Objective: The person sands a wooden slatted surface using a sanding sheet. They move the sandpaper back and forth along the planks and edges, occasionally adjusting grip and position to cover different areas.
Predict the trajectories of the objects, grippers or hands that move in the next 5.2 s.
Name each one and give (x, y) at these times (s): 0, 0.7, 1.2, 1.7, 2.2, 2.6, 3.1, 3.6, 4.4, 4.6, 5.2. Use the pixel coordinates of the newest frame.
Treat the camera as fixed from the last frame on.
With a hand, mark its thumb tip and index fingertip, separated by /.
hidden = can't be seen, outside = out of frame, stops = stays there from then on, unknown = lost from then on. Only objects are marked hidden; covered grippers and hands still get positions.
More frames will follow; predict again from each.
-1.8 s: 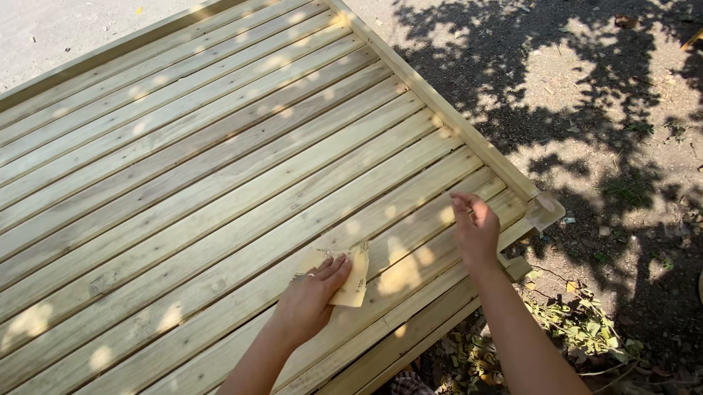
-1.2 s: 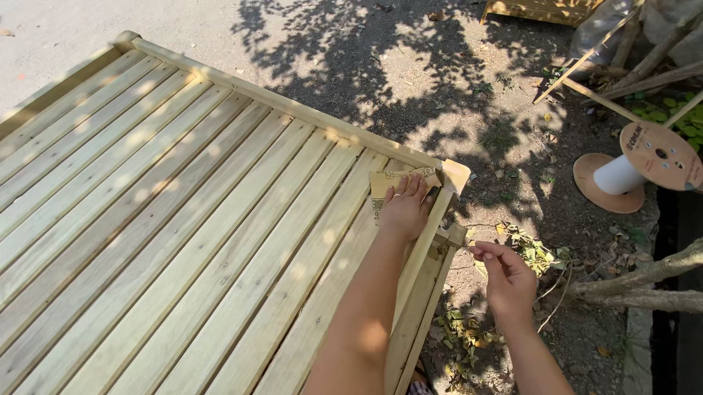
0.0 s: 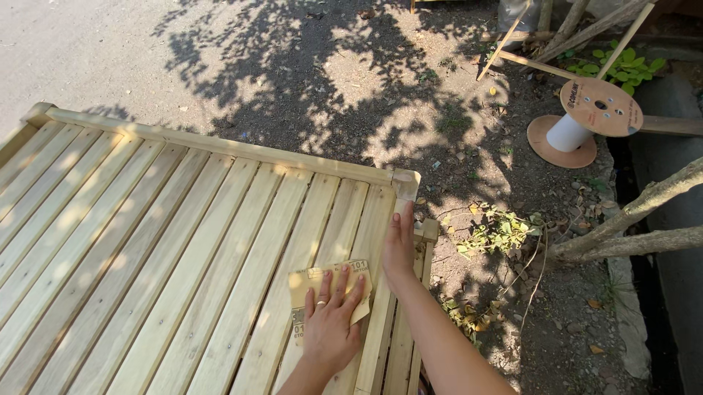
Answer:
tan sandpaper sheet with black grit side: (328, 296) (350, 231) (350, 239) (345, 256) (333, 287) (341, 258) (350, 228) (354, 219) (343, 235) (319, 305) (313, 303)
left hand: (354, 321)/(361, 274) (384, 240)/(380, 206) (379, 255)/(386, 221) (376, 269)/(381, 234) (362, 302)/(370, 266) (369, 273)/(373, 234) (380, 236)/(383, 204) (384, 227)/(389, 199) (375, 247)/(377, 213) (346, 318)/(355, 275) (345, 308)/(348, 266)
right hand: (395, 210)/(409, 195) (408, 193)/(418, 174) (409, 187)/(421, 176) (410, 186)/(421, 176) (409, 185)/(420, 174) (407, 182)/(420, 171) (407, 183)/(420, 172) (406, 185)/(418, 174) (396, 199)/(416, 180) stops

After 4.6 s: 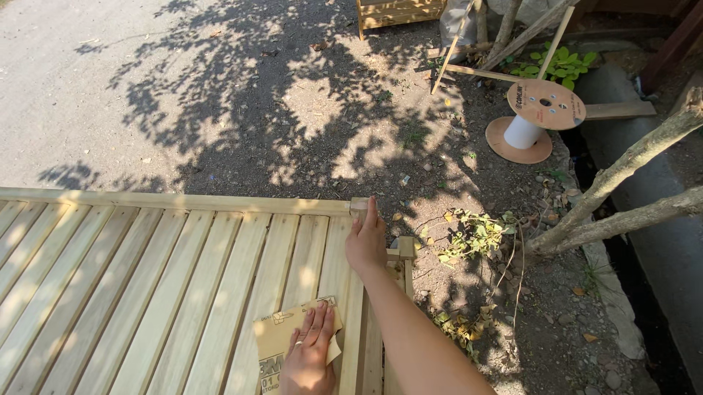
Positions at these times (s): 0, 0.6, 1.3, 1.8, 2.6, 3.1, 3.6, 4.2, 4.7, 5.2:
tan sandpaper sheet with black grit side: (295, 343) (288, 342) (283, 338) (294, 311) (283, 334) (290, 324) (301, 257) (283, 260) (283, 294) (282, 344)
left hand: (326, 352)/(329, 305) (323, 342)/(320, 297) (310, 352)/(314, 299) (319, 322)/(320, 277) (315, 349)/(315, 299) (320, 334)/(319, 290) (325, 264)/(325, 228) (313, 265)/(306, 228) (312, 302)/(310, 260) (319, 353)/(312, 305)

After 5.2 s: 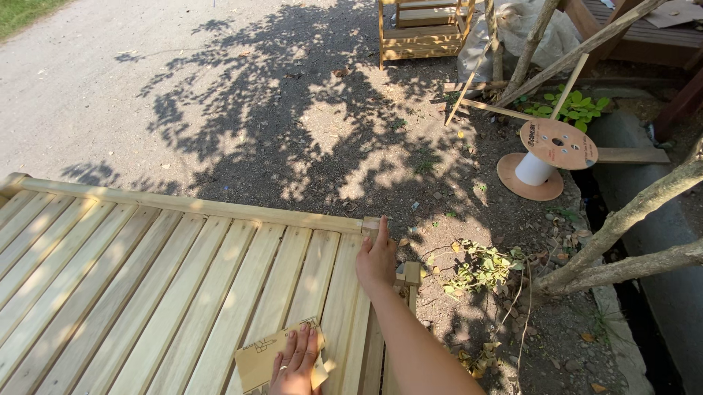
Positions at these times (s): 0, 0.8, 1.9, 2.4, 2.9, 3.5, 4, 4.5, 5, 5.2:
tan sandpaper sheet with black grit side: (279, 363) (288, 337) (293, 358) (288, 267) (261, 311) (268, 341) (254, 343) (273, 271) (275, 263) (278, 288)
left hand: (316, 377)/(313, 326) (318, 349)/(316, 298) (329, 370)/(322, 323) (320, 270)/(313, 235) (291, 324)/(292, 280) (298, 352)/(300, 305) (287, 354)/(287, 302) (302, 279)/(301, 242) (302, 269)/(305, 235) (305, 295)/(307, 257)

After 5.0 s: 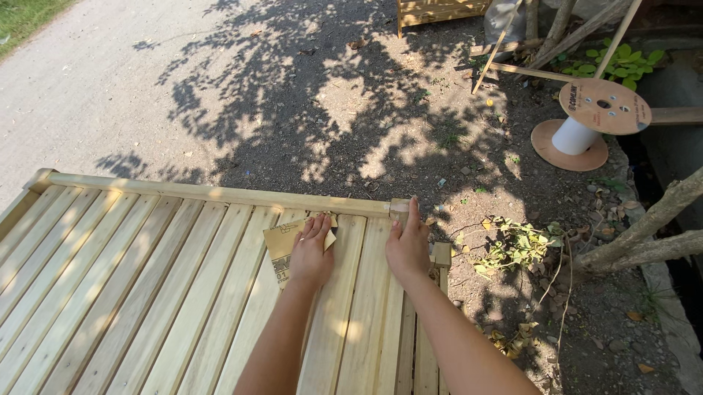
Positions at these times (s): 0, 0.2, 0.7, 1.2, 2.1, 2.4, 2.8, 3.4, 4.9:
tan sandpaper sheet with black grit side: (298, 246) (302, 272) (326, 249) (320, 288) (345, 259) outside (293, 245) (256, 298) (454, 206)
left hand: (325, 251)/(327, 217) (330, 278)/(330, 239) (357, 249)/(355, 216) (350, 293)/(351, 254) (384, 262)/(377, 230) outside/(362, 373) (325, 251)/(315, 218) (281, 305)/(279, 263) (421, 189)/(428, 195)
right hand: (399, 223)/(418, 199) (397, 218)/(416, 195) (397, 223)/(415, 199) (396, 222)/(415, 198) (396, 217)/(415, 194) (394, 212)/(412, 189) (397, 211)/(416, 188) (397, 213)/(416, 191) (481, 166)/(428, 167)

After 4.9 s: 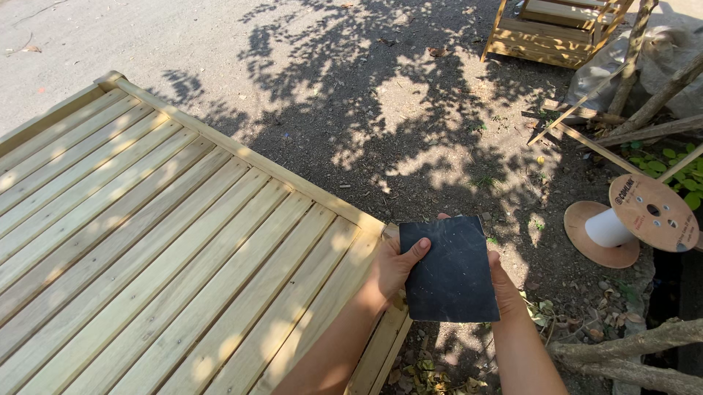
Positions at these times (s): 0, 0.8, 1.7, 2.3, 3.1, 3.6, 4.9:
tan sandpaper sheet with black grit side: (449, 269) (401, 230) (398, 225) (402, 254) (394, 224) (381, 222) (282, 181)
left hand: (426, 240)/(432, 246) (334, 240)/(310, 220) (333, 240)/(311, 219) (332, 238)/(310, 219) (331, 239)/(310, 220) (330, 237)/(308, 218) (271, 230)/(241, 223)
right hand: (488, 248)/(443, 221) (390, 200)/(400, 197) (387, 197)/(401, 182) (389, 223)/(403, 202) (380, 201)/(387, 181) (370, 206)/(365, 178) (270, 161)/(268, 137)

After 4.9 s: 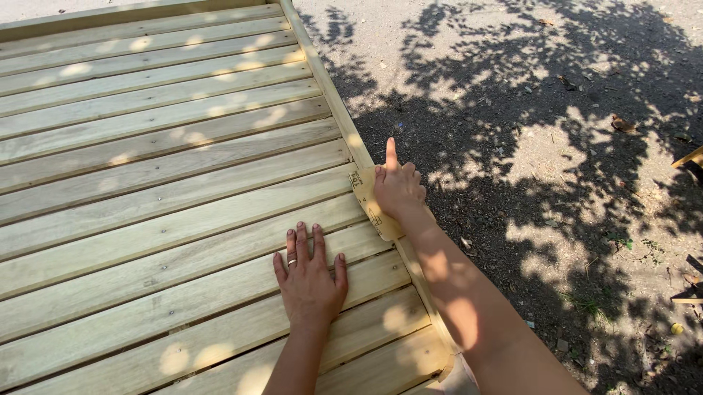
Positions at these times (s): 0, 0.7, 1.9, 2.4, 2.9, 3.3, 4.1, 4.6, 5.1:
tan sandpaper sheet with black grit side: (381, 200) (400, 227) (390, 219) (401, 262) (390, 293) (378, 248) (370, 237) (399, 284) (335, 159)
left hand: (339, 255)/(314, 226) (341, 253)/(316, 224) (343, 256)/(317, 225) (326, 258)/(302, 227) (319, 256)/(297, 226) (319, 252)/(297, 223) (348, 276)/(318, 252) (349, 273)/(324, 247) (307, 198)/(279, 178)
right hand: (382, 173)/(396, 145) (389, 192)/(402, 159) (384, 184)/(400, 171) (382, 219)/(373, 213) (390, 261)/(392, 246) (372, 217)/(365, 205) (369, 216)/(384, 188) (397, 256)/(400, 230) (333, 139)/(343, 119)

